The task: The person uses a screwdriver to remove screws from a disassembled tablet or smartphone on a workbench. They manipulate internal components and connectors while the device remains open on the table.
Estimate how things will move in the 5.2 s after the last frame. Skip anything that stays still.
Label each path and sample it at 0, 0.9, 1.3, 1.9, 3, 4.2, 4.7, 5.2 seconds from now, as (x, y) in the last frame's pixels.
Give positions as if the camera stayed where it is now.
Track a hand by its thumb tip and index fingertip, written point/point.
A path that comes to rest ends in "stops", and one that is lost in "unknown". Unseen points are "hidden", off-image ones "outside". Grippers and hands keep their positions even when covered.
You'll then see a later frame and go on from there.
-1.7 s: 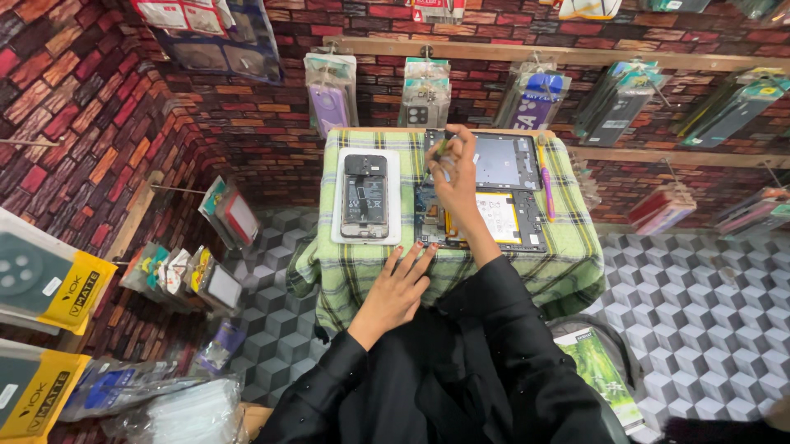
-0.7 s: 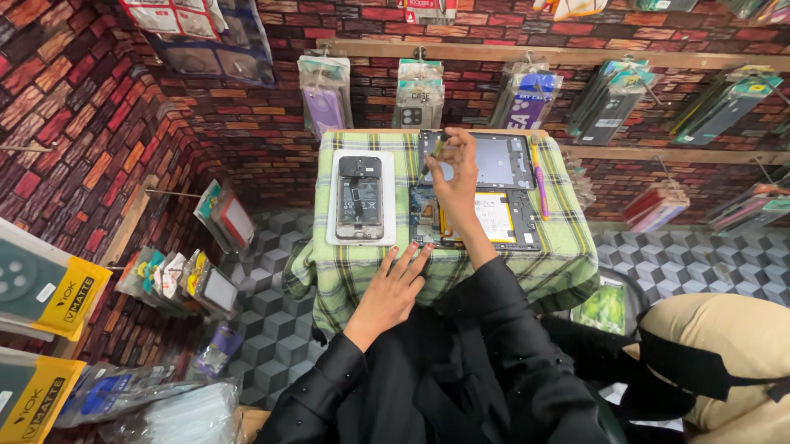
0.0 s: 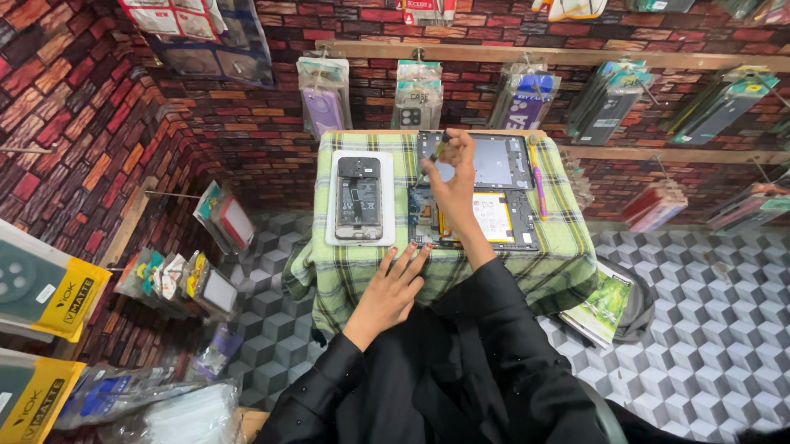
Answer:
green and black precision screwdriver: (436, 155) (450, 153) (448, 154) (465, 154) (454, 157) stops
right hand: (429, 163)/(450, 132) (445, 156)/(472, 127) (434, 159)/(449, 135) (455, 151)/(462, 146) (448, 160)/(469, 131) (442, 160)/(463, 136) (436, 164)/(457, 142) (434, 164)/(457, 141)

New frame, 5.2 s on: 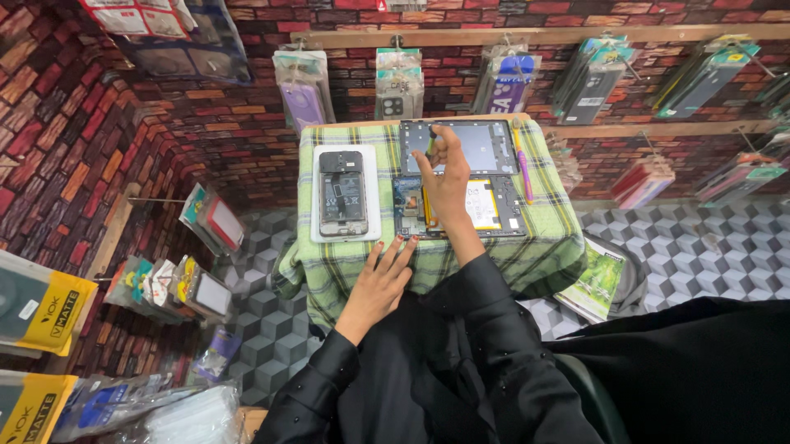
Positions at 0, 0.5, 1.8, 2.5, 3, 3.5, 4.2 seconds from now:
left hand: (399, 282)/(402, 274) (399, 282)/(401, 274) (399, 282)/(402, 274) (400, 283)/(405, 267) (400, 277)/(403, 237) stops
right hand: (415, 153)/(435, 128) (414, 153)/(435, 129) (425, 152)/(436, 130) (425, 150)/(439, 127) (428, 147)/(437, 126) (424, 152)/(438, 123) (432, 154)/(450, 121)

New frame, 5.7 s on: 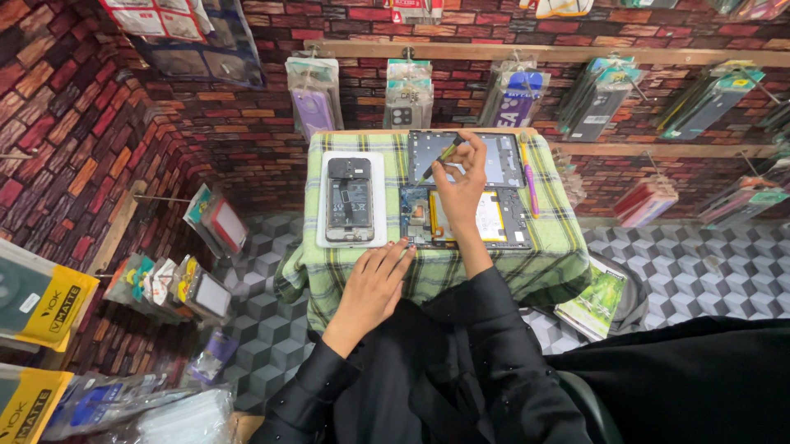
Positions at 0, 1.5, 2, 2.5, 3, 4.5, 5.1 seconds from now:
green and black precision screwdriver: (442, 158) (421, 181) (430, 179) (429, 178) (428, 177) (423, 184) (424, 184)
left hand: (398, 284)/(411, 248) (401, 281)/(411, 247) (507, 410)/(527, 364) outside/(554, 385) (428, 283)/(412, 235) (402, 289)/(414, 245) (401, 285)/(404, 244)
right hand: (436, 163)/(462, 133) (417, 184)/(433, 150) (427, 178)/(446, 146) (425, 179)/(443, 147) (423, 178)/(442, 146) (417, 189)/(435, 159) (416, 188)/(435, 157)

